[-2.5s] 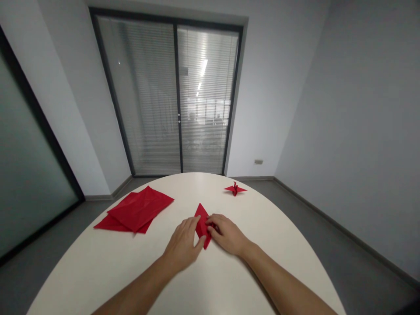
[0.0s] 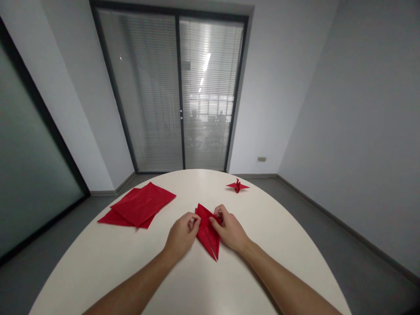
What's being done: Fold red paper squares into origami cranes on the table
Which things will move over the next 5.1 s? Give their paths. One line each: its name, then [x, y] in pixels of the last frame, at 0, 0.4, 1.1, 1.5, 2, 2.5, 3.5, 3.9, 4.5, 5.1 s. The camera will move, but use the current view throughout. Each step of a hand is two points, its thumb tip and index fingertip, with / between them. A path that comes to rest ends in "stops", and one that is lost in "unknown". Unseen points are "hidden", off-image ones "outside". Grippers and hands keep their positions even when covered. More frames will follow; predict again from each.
folded red origami paper: [207, 231] [207, 230] [206, 231] [207, 232] [203, 222] [204, 221] [206, 222] stops
left hand: [198, 220]/[200, 222] [196, 223]/[200, 218] [198, 226]/[200, 217] [199, 228]/[205, 217] [198, 226]/[200, 216] [200, 229]/[203, 222] [201, 232]/[207, 223] [200, 228]/[202, 231] [197, 226]/[201, 229] [197, 230]/[205, 227]
right hand: [212, 219]/[214, 217] [214, 222]/[212, 219] [211, 217]/[208, 219] [212, 228]/[205, 229] [208, 235]/[203, 220] [213, 228]/[205, 219] [210, 233]/[207, 216] [215, 226]/[210, 225] [217, 223]/[210, 222] [219, 225]/[211, 227]

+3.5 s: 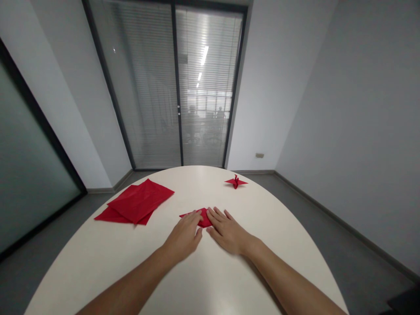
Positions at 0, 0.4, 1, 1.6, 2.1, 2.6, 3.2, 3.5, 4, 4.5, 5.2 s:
folded red origami paper: [204, 218] [205, 218] [204, 220] [205, 220] [204, 219] [202, 225] [203, 226] [203, 226] [206, 227] stops
left hand: [199, 228]/[205, 219] [198, 224]/[201, 227] [196, 222]/[199, 225] [195, 226]/[204, 223] [199, 226]/[203, 219] [199, 228]/[202, 218] [202, 247]/[204, 219] [202, 244]/[206, 221] [202, 240]/[206, 223] [203, 241]/[210, 226] [203, 242]/[212, 228]
right hand: [208, 229]/[206, 212] [213, 222]/[208, 221] [215, 219]/[208, 218] [217, 221]/[209, 223] [212, 228]/[210, 230] [211, 236]/[203, 234] [210, 238]/[204, 229] [210, 238]/[202, 227] [216, 232]/[206, 231] [215, 228]/[205, 216] [214, 224]/[208, 220]

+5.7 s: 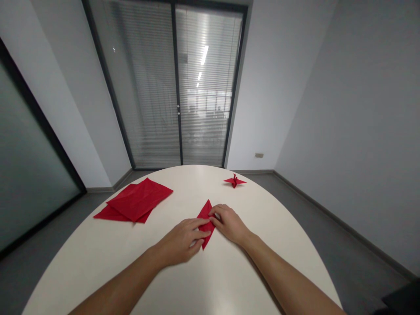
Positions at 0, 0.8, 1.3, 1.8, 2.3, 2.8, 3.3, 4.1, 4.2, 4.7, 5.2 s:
left hand: [201, 241]/[213, 236] [201, 248]/[213, 245] [202, 249]/[214, 247] [203, 246]/[213, 245] [205, 238]/[210, 237] [200, 231]/[208, 225] [200, 230]/[203, 227] [196, 224]/[201, 223] [195, 222]/[200, 222] [198, 226]/[200, 222] [200, 229]/[203, 222]

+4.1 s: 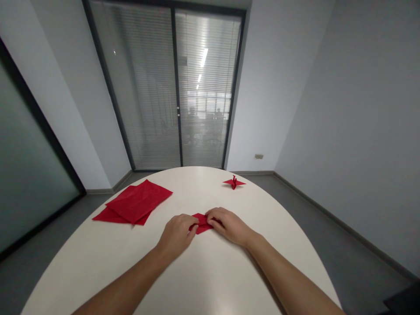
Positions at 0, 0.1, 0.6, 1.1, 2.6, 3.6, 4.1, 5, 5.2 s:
left hand: [194, 226]/[199, 225] [194, 224]/[198, 224] [197, 227]/[199, 223] [199, 231]/[202, 224] [194, 222]/[192, 221] [196, 229]/[203, 225] [194, 225]/[197, 225] stops
right hand: [210, 222]/[207, 225] [210, 224]/[206, 223] [211, 223]/[206, 218] [212, 220]/[207, 214] [222, 214]/[218, 211] [209, 227]/[205, 212] [210, 224]/[205, 214] [215, 218]/[212, 216] [213, 218]/[210, 221]

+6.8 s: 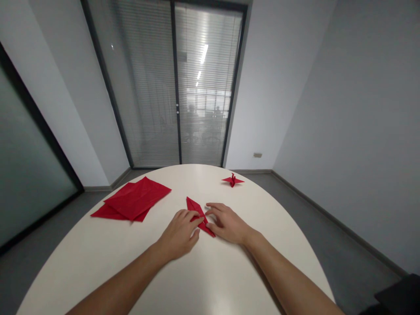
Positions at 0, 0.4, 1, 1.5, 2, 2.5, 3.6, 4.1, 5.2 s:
left hand: [198, 229]/[206, 221] [196, 227]/[202, 220] [195, 225]/[203, 219] [193, 219]/[198, 219] [187, 223]/[201, 217] [189, 222]/[200, 213] [195, 229]/[201, 214] [193, 223]/[196, 211] [194, 225]/[202, 218]
right hand: [209, 226]/[204, 217] [208, 227]/[207, 228] [212, 219]/[206, 220] [214, 216]/[209, 220] [215, 216]/[209, 218] [196, 240]/[197, 214] [210, 219]/[214, 202] [206, 227]/[202, 212] [208, 222]/[202, 221]

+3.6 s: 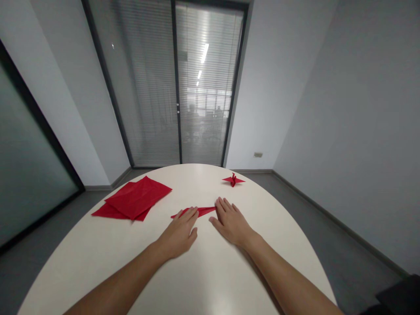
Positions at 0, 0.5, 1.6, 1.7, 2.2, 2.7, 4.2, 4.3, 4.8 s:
folded red origami paper: [199, 213] [199, 214] [200, 220] stops
left hand: [195, 228]/[201, 213] [193, 222]/[196, 210] [195, 225]/[202, 217] [195, 224]/[202, 217] [195, 222]/[202, 221] [197, 222]/[202, 221] [192, 216]/[197, 215] [192, 216]/[197, 215] [197, 222]/[201, 219]
right hand: [210, 219]/[215, 202] [207, 226]/[202, 211] [209, 221]/[202, 221] stops

